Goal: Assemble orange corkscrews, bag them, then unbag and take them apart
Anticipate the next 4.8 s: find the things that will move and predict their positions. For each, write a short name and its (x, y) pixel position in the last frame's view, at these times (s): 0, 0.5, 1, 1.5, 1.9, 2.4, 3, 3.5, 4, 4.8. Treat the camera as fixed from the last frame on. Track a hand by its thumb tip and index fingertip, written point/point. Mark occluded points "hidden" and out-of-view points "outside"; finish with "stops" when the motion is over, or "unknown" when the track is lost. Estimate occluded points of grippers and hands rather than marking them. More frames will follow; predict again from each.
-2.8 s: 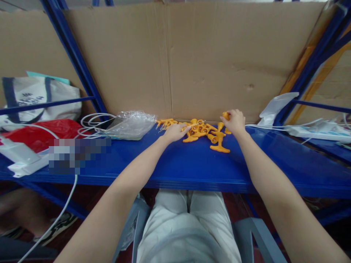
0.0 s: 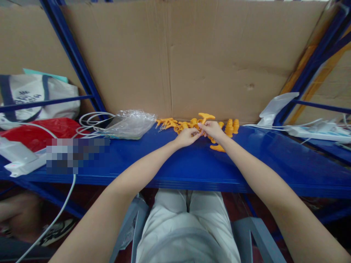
orange T-handle corkscrew: (206, 118) (189, 105) (168, 119) (172, 120) (173, 120) (173, 120) hidden hidden hidden hidden
orange T-handle corkscrew: (217, 148) (217, 148) (217, 148) (217, 148) (217, 148) (220, 147) (224, 118) (203, 124) (189, 118) (192, 129)
orange corkscrew sleeve: (220, 136) (220, 136) (220, 136) (220, 136) (220, 136) (219, 138) hidden hidden hidden (202, 130)
left hand: (201, 134)/(197, 139) (189, 118)/(189, 124) (167, 126)/(168, 127) (167, 127)/(169, 128) (172, 128)/(173, 131) (172, 130)/(174, 131) (174, 122)/(176, 118) (194, 132)/(191, 124) (185, 125)/(191, 114) (188, 130)/(188, 127)
right hand: (193, 122)/(202, 129) (216, 116)/(214, 119) (223, 122)/(222, 124) (223, 123)/(222, 125) (220, 128)/(223, 128) (211, 132)/(218, 137) (219, 115)/(220, 116) (202, 115)/(206, 119) (191, 128)/(193, 136) (198, 132)/(199, 132)

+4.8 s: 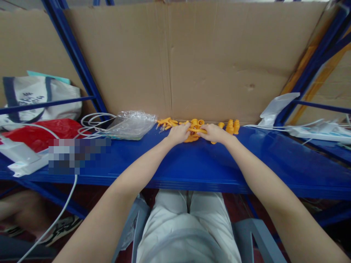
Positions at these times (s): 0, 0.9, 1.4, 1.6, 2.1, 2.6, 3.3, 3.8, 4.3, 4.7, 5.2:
orange T-handle corkscrew: (192, 129) (189, 134) (186, 136) (185, 131) (179, 120) (176, 123) hidden hidden hidden hidden hidden
orange corkscrew sleeve: (202, 131) (204, 124) (211, 120) (229, 114) (237, 130) stops
orange T-handle corkscrew: hidden hidden hidden hidden hidden hidden (194, 121) (194, 124) (203, 123) (206, 122) (204, 116)
left hand: (188, 131)/(189, 127) (195, 136)/(191, 137) (192, 135)/(190, 140) (188, 129)/(189, 134) (183, 122)/(187, 125) (181, 127)/(186, 125) (187, 134)/(194, 131) (191, 137)/(198, 135) (195, 135)/(204, 127) (200, 138)/(203, 133) (194, 129)/(200, 126)
right hand: (198, 133)/(200, 132) (205, 124)/(201, 124) (214, 120)/(209, 119) (226, 116)/(228, 113) (234, 128)/(235, 128) (238, 126)/(238, 125) (201, 126)/(194, 117) (200, 128)/(194, 122) (208, 124)/(205, 119) (213, 122)/(211, 119) (211, 121)/(208, 111)

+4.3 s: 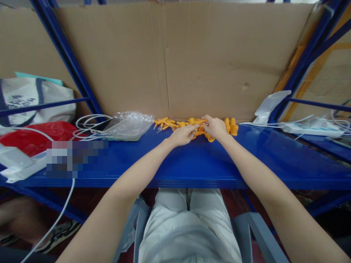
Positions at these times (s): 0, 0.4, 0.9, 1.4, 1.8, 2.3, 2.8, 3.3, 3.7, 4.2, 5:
orange T-handle corkscrew: (200, 122) (203, 121) (201, 115) (176, 113) (164, 119) (165, 119) (163, 119) (159, 120) (159, 120) (159, 120) (163, 118)
orange T-handle corkscrew: (217, 132) (217, 132) (217, 132) (217, 132) (217, 132) (217, 132) (217, 132) (217, 132) (217, 132) (213, 131) (212, 128)
left hand: (193, 134)/(201, 125) (197, 136)/(200, 132) (191, 128)/(197, 125) (169, 120)/(172, 117) (161, 125)/(164, 124) (165, 132)/(167, 124) (166, 134)/(171, 124) (168, 131)/(167, 125) (167, 131)/(167, 124) stops
right hand: (205, 122)/(202, 118) (210, 120)/(208, 117) (208, 119)/(205, 110) (207, 121)/(202, 112) (207, 121)/(202, 113) (209, 121)/(204, 114) (211, 120)/(207, 114) (212, 120)/(208, 116) (222, 122)/(218, 121) (213, 132)/(213, 132) (210, 132)/(212, 131)

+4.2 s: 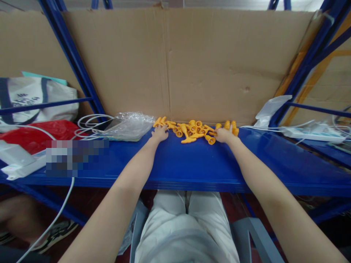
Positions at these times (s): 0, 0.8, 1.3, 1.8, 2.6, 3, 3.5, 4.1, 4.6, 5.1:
orange T-handle corkscrew: (214, 134) (212, 130) (219, 125) (221, 118) (194, 125) (191, 126) (187, 126) (185, 128) (187, 129) (188, 127)
orange corkscrew sleeve: hidden hidden (214, 127) (218, 125) hidden hidden hidden (199, 127) stops
left hand: (167, 132)/(167, 125) (166, 132)/(167, 128) (166, 133)/(167, 126) (167, 132)/(167, 123) (191, 128)/(197, 123) (187, 126)/(192, 126) (183, 125)/(188, 126) (180, 124)/(185, 123) (187, 133)/(186, 128) (184, 128)/(189, 123)
right hand: (214, 134)/(213, 134) (210, 134)/(213, 133) (220, 130)/(216, 127) (222, 122)/(220, 121) (198, 126)/(193, 125) (197, 127)/(194, 128) (199, 127)/(197, 127) (201, 127)/(199, 126) (199, 129)/(195, 127) (197, 130)/(196, 128)

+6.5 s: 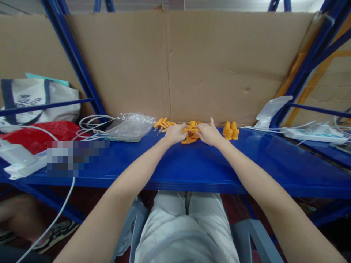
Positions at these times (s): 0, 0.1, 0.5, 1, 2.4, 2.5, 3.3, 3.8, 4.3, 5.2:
orange T-handle corkscrew: (188, 129) (188, 129) (187, 129) (186, 129) (187, 129) (186, 129) (183, 128) (184, 128) (187, 129) (200, 122)
orange corkscrew sleeve: (196, 130) (196, 129) (196, 129) (195, 129) (196, 129) (200, 128) (225, 137) (227, 138) (230, 133) (230, 133)
right hand: (197, 131)/(195, 130) (199, 131)/(195, 128) (200, 129)/(195, 127) (198, 131)/(194, 128) (198, 131)/(194, 128) (200, 129)/(196, 127) (222, 133)/(221, 132) (222, 130)/(223, 129) (197, 127)/(193, 128) (191, 128)/(194, 129)

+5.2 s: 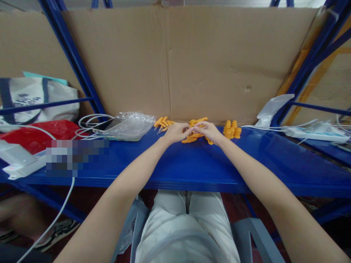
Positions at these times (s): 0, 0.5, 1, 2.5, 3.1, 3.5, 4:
orange T-handle corkscrew: (200, 121) (203, 117) (172, 114) (161, 122) (160, 122) (160, 122) hidden
left hand: (192, 128)/(189, 132) (193, 131)/(192, 135) (168, 124)/(168, 127) (170, 129)/(171, 130) (171, 132)/(174, 127) (172, 133)/(174, 128) (170, 123)/(172, 119)
right hand: (191, 127)/(195, 128) (197, 129)/(191, 125) (205, 132)/(202, 127) (208, 138)/(204, 129) (205, 133)/(205, 128) (207, 128)/(206, 125) (205, 122)/(204, 121)

